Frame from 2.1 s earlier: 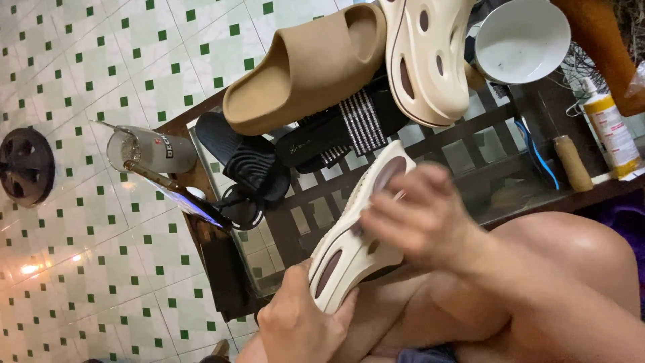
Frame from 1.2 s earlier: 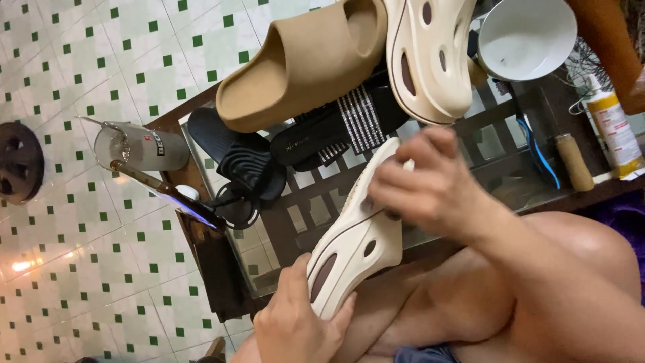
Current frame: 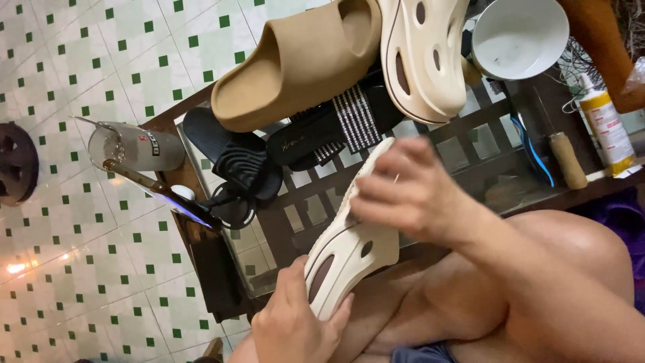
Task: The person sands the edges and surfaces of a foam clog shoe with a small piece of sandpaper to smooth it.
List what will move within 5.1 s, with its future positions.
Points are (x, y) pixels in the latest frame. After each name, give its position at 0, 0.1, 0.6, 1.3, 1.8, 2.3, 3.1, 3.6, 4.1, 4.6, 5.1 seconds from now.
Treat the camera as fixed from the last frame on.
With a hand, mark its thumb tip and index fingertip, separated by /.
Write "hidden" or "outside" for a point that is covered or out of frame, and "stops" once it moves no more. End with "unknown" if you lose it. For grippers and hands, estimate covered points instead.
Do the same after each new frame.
right hand: (352, 203)/(353, 197) (359, 181)/(362, 185) (379, 141)/(381, 140) (342, 223)/(351, 219) (351, 201)/(360, 202) (341, 303)/(332, 272) (338, 291)/(340, 256) (333, 289)/(321, 276) (330, 251)/(331, 246) (357, 205)/(357, 199) (352, 206)/(359, 209)

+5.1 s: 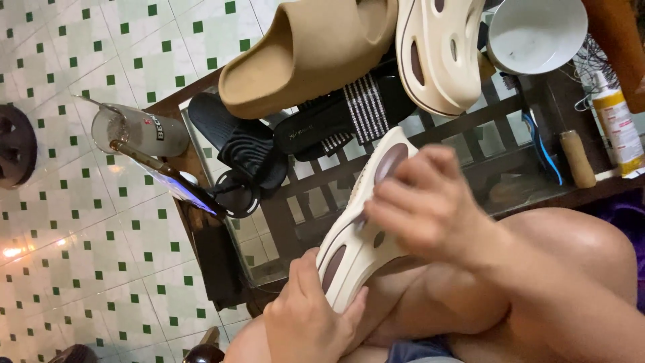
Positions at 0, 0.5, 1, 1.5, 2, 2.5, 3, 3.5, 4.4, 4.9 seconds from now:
small brown sandpaper strip with blue core: hidden hidden (377, 204) (367, 239) (363, 260) (346, 287) (369, 245) (376, 222) (377, 196) (367, 214)
left hand: (360, 291)/(316, 247) (374, 292)/(323, 249) (368, 284)/(309, 264) (361, 288)/(305, 265) (378, 291)/(307, 273) (341, 285)/(294, 268) (354, 287)/(289, 267) (348, 281)/(282, 259) (343, 281)/(275, 262) (341, 280)/(275, 262)
right hand: (364, 198)/(370, 202) (342, 251)/(341, 246) (387, 186)/(384, 188) (366, 213)/(369, 211) (351, 298)/(353, 281) (352, 299)/(342, 277) (353, 224)/(371, 219) (386, 200)/(380, 200) (386, 174)/(390, 180) (375, 192)/(374, 190)

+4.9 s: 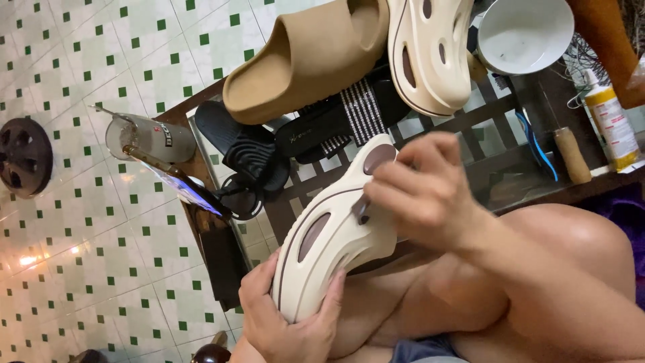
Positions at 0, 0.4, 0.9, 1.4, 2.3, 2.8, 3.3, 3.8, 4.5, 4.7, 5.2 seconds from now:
small brown sandpaper strip with blue core: (362, 208) (363, 197) (336, 252) (329, 275) (352, 233) (341, 234) (348, 211) (341, 223) (346, 191) (364, 201) (346, 273)
left hand: (340, 274)/(277, 255) (345, 279)/(278, 256) (342, 278)/(278, 255) (347, 276)/(286, 257) (355, 278)/(291, 256) (379, 280)/(298, 261) (353, 288)/(296, 263) (358, 277)/(297, 257) (334, 290)/(267, 262) (320, 298)/(251, 286) (347, 315)/(290, 307)
right hand: (369, 188)/(368, 186) (369, 172)/(371, 182) (336, 222)/(339, 231) (337, 269)/(332, 252) (352, 203)/(353, 209) (318, 264)/(321, 256) (325, 223)/(328, 226) (336, 198)/(342, 198) (350, 175)/(352, 175) (374, 174)/(362, 182) (330, 253)/(338, 250)

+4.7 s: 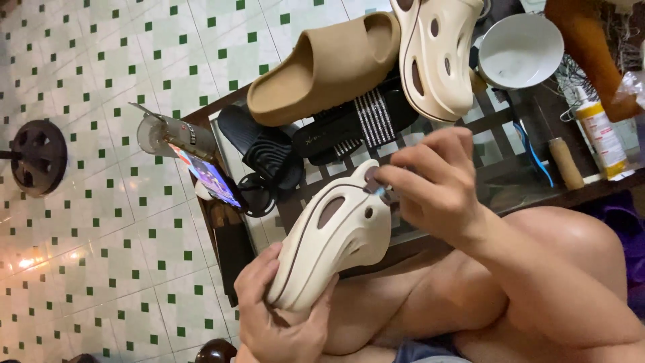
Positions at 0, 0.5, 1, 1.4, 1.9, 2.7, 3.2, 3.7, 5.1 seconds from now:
small brown sandpaper strip with blue core: (377, 188) (363, 241) (370, 229) (368, 228) (381, 259) (359, 266) (339, 268) (350, 233) (359, 222)
left hand: (333, 276)/(275, 258) (357, 293)/(310, 276) (360, 295)/(315, 279) (362, 293)/(315, 277) (350, 303)/(319, 281) (352, 301)/(297, 294) (330, 302)/(271, 291) (254, 299)/(260, 282) (355, 296)/(298, 285)
right hand: (386, 165)/(376, 171) (349, 224)/(356, 222) (368, 206)/(371, 206) (366, 201)/(370, 206) (384, 276)/(353, 278) (366, 255)/(353, 247) (334, 259)/(338, 244) (351, 221)/(353, 219) (360, 207)/(359, 207)

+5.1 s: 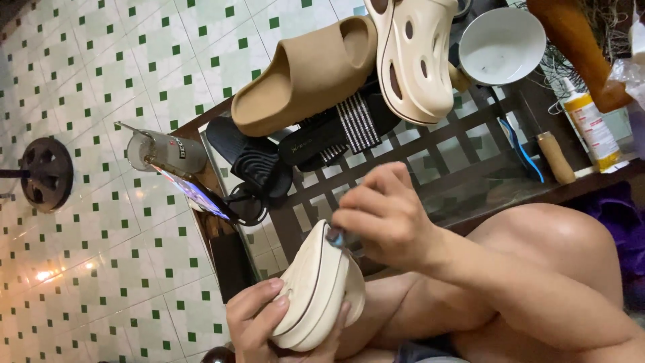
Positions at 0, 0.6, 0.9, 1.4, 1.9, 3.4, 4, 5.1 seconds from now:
small brown sandpaper strip with blue core: (337, 236) (367, 202) (338, 238) (328, 213) (324, 235) (359, 223) (347, 225) (323, 258)
left hand: (342, 307)/(280, 302) (335, 308)/(255, 302) (324, 309)/(251, 304) (293, 312)/(226, 286) (303, 321)/(240, 292) (280, 288)/(246, 261) (283, 293)/(248, 260) (248, 301)/(248, 268)
right hand: (337, 220)/(336, 221) (368, 184)/(368, 187) (329, 212)/(341, 215) (332, 203)/(334, 198) (321, 230)/(333, 222) (347, 209)/(357, 207) (336, 262)/(332, 256) (309, 270)/(319, 260)

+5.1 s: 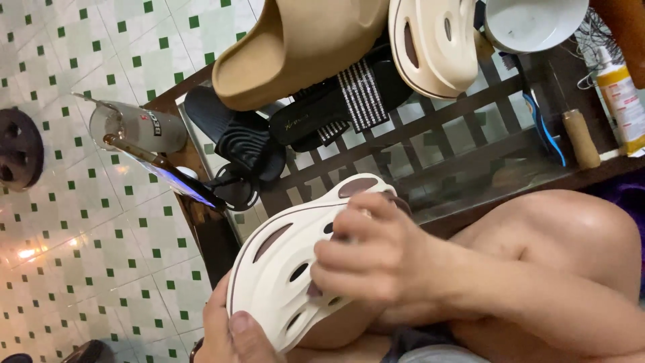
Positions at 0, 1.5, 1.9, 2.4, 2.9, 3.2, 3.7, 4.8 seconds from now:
small brown sandpaper strip with blue core: (324, 267) (370, 198) (393, 144) (376, 215) (389, 169) (378, 196) (383, 165) (451, 242)
left hand: (234, 316)/(236, 269) (315, 319)/(237, 276) (330, 275)/(266, 254) (343, 275)/(282, 250) (342, 272)/(286, 238) (345, 275)/(286, 242) (345, 278)/(286, 245) (322, 261)/(261, 238)
right hand: (307, 283)/(320, 268) (374, 178)/(380, 182) (401, 132)/(408, 132) (382, 195)/(388, 194) (410, 147)/(411, 153) (371, 181)/(391, 183) (408, 147)/(399, 154) (472, 248)/(459, 249)

